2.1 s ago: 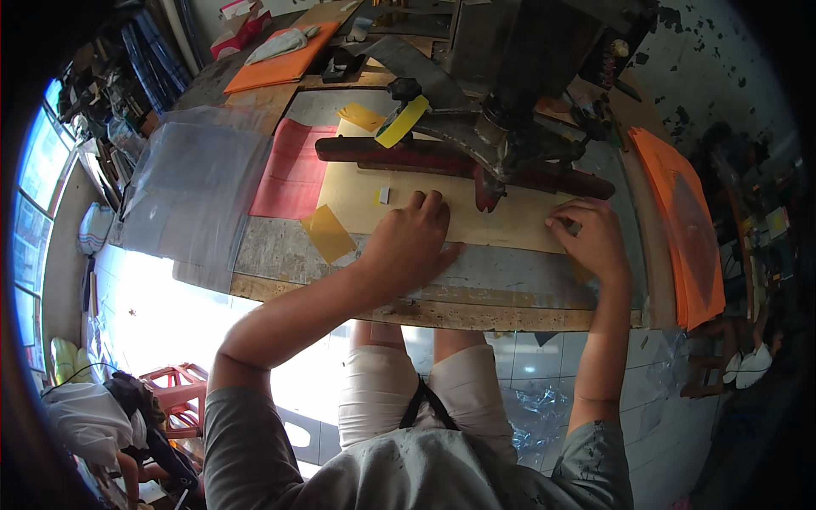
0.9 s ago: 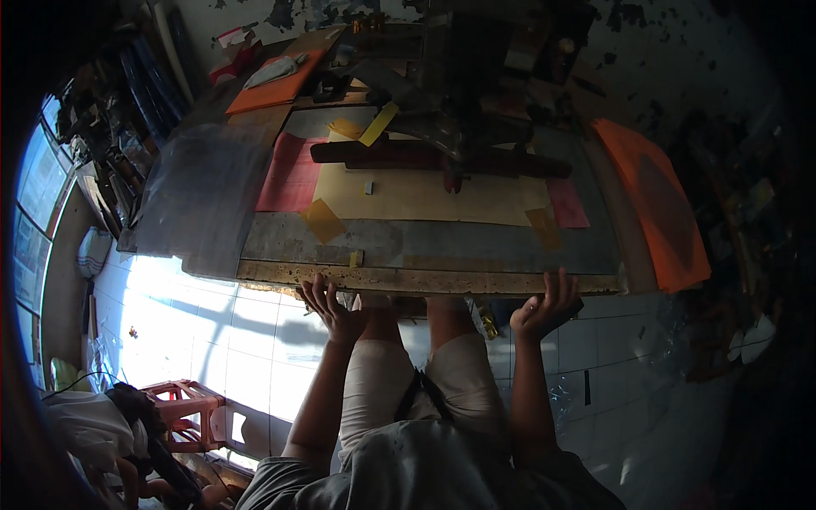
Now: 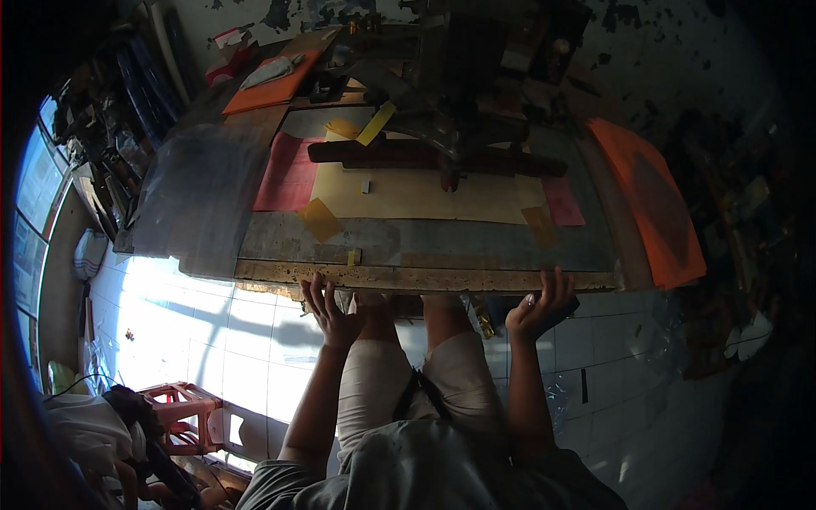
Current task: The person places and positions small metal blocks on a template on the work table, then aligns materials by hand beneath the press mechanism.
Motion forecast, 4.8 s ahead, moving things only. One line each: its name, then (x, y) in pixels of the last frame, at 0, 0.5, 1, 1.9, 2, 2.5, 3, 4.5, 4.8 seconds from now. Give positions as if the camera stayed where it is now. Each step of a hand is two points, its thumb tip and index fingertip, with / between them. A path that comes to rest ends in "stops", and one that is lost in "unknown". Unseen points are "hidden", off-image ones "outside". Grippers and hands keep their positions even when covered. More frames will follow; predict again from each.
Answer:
clear plastic sheet: (437, 249) (437, 249) (437, 249) (437, 249) (437, 249) (437, 249) (439, 263) (451, 277) (452, 274)
left hand: (354, 293)/(327, 280) (355, 294)/(328, 281) (357, 293)/(331, 280) (360, 293)/(332, 280) (357, 293)/(330, 280) (354, 294)/(329, 279) (344, 304)/(326, 283) (421, 314)/(415, 274) (416, 277)/(414, 238)
right hand: (532, 297)/(547, 271) (534, 298)/(548, 272) (537, 298)/(550, 271) (499, 294)/(503, 278) (501, 291)/(501, 276) (511, 283)/(505, 269) (524, 320)/(521, 313) (503, 280)/(514, 247) (506, 281)/(512, 253)

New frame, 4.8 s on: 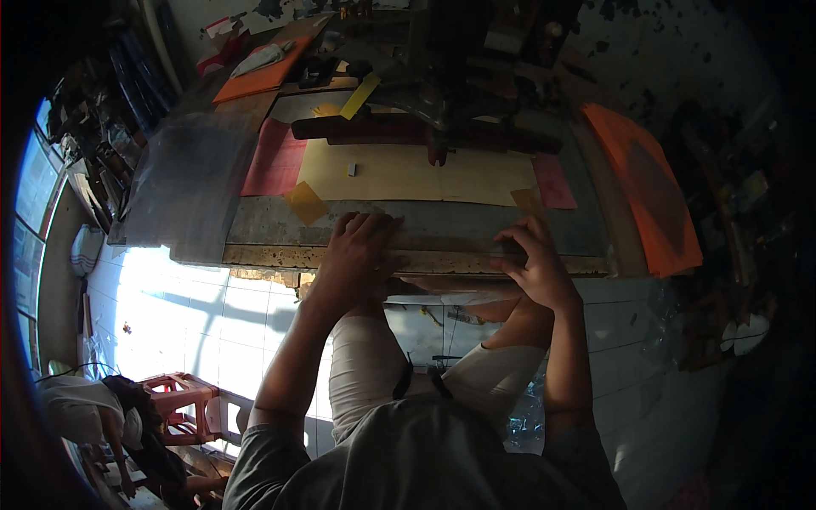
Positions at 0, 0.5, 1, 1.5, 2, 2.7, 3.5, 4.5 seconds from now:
clear plastic sheet: (440, 255) (430, 238) (435, 238) stops
left hand: (402, 258)/(400, 219) (364, 192)/(359, 192) (350, 190)/(343, 166) (351, 191)/(344, 166) (351, 190)/(344, 167) (350, 190)/(348, 173) (354, 209)/(357, 172) (350, 203)/(355, 169)
right hand: (496, 262)/(501, 234) (514, 206)/(522, 187) (530, 197)/(543, 187) (534, 198)/(542, 190) (534, 199)/(538, 193) (536, 200)/(534, 196) unknown

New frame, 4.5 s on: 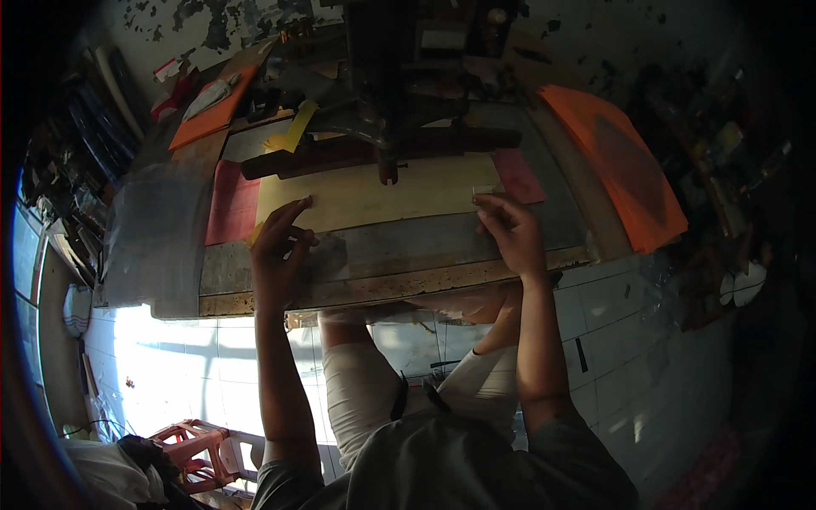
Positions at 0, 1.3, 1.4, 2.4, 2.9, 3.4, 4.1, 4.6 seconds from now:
clear plastic sheet: (402, 255) (621, 155) (621, 155) (622, 157) (625, 158) (628, 159) stops
left hand: (309, 238)/(307, 203) (316, 235)/(318, 212) stops
right hand: (486, 212)/(482, 200) (618, 182)/(625, 172) (619, 183)/(627, 173) (603, 193)/(610, 169) (613, 170)/(613, 161) (670, 151)/(664, 131) (650, 203)/(646, 188) (634, 208)/(631, 191)

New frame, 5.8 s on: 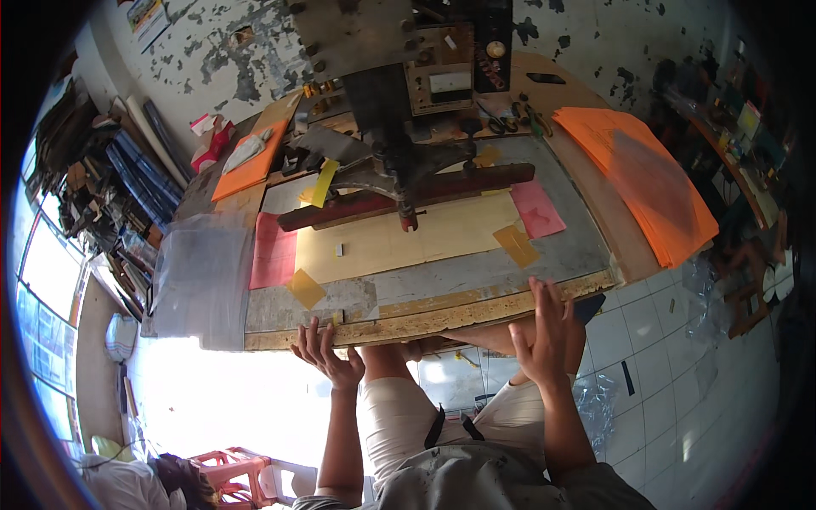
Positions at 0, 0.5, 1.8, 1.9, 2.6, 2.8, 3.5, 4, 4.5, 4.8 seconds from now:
left hand: (350, 342)/(327, 326) (357, 341)/(333, 323) (365, 337)/(339, 324) (364, 338)/(322, 333) (364, 339)/(344, 325) (363, 340)/(341, 327) (364, 340)/(349, 326) (365, 341)/(347, 326) (267, 356)/(248, 343) (243, 357)/(236, 346)
right hand: (511, 326)/(546, 282) (507, 315)/(535, 276) (488, 328)/(510, 288) (489, 329)/(511, 290) (479, 338)/(492, 300) (471, 340)/(482, 299) (454, 338)/(466, 297) (465, 353)/(491, 311) (466, 332)/(470, 305) (466, 327)/(470, 305)

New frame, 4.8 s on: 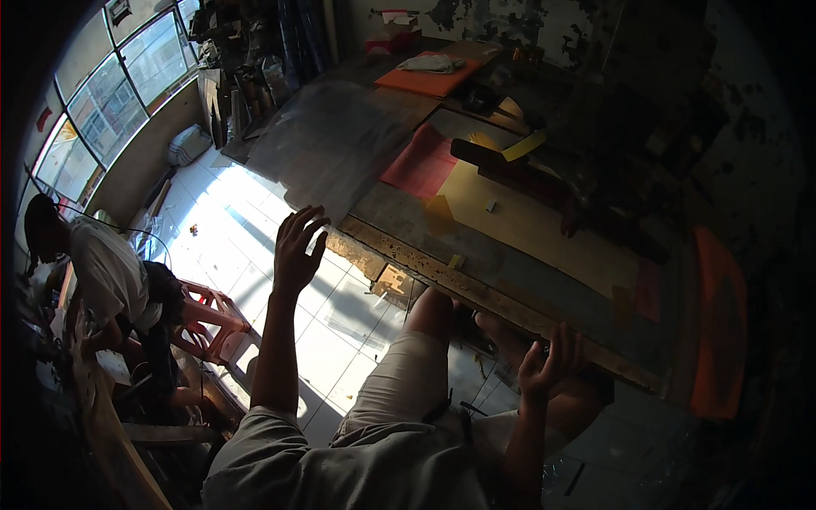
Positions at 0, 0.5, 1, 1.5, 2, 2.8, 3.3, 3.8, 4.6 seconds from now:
clear plastic sheet: (331, 143) (334, 142) (331, 143) (304, 132) (407, 125) (522, 334) (520, 331) (527, 322) (538, 307)
left hand: (323, 234)/(325, 220) (330, 223)/(333, 216) (310, 183)/(314, 182) (239, 63)/(245, 58) (441, 202)/(456, 191) (464, 328)/(483, 317) (459, 316)/(476, 297) (461, 332)/(481, 292) (478, 282)/(491, 246)
right hand: (537, 343)/(556, 328) (539, 344)/(555, 329) (537, 343)/(555, 328) (531, 342)/(550, 325) (519, 379)/(541, 344) (595, 365)/(615, 344) (581, 368)/(596, 344) (593, 338)/(601, 326) (612, 316)/(624, 302)

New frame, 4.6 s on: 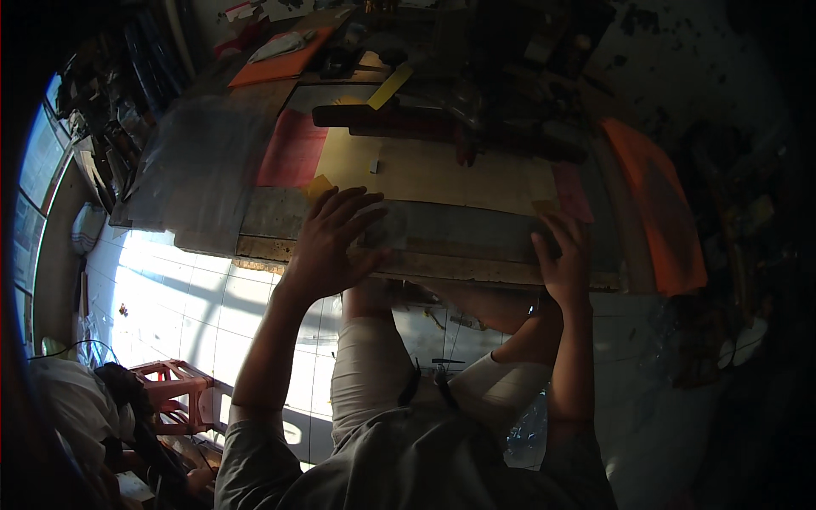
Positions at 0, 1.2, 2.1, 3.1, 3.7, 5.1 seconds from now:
clear plastic sheet: (459, 252) (450, 238) (449, 232) (441, 231) stops
left hand: (385, 253)/(385, 211) (381, 229)/(383, 203) (378, 224)/(379, 199) (349, 265)/(327, 251) (351, 266)/(325, 252) unknown
right hand: (542, 234)/(549, 215) (524, 236)/(530, 207) (523, 238)/(529, 207) (541, 293)/(555, 267) (539, 293)/(554, 267) unknown

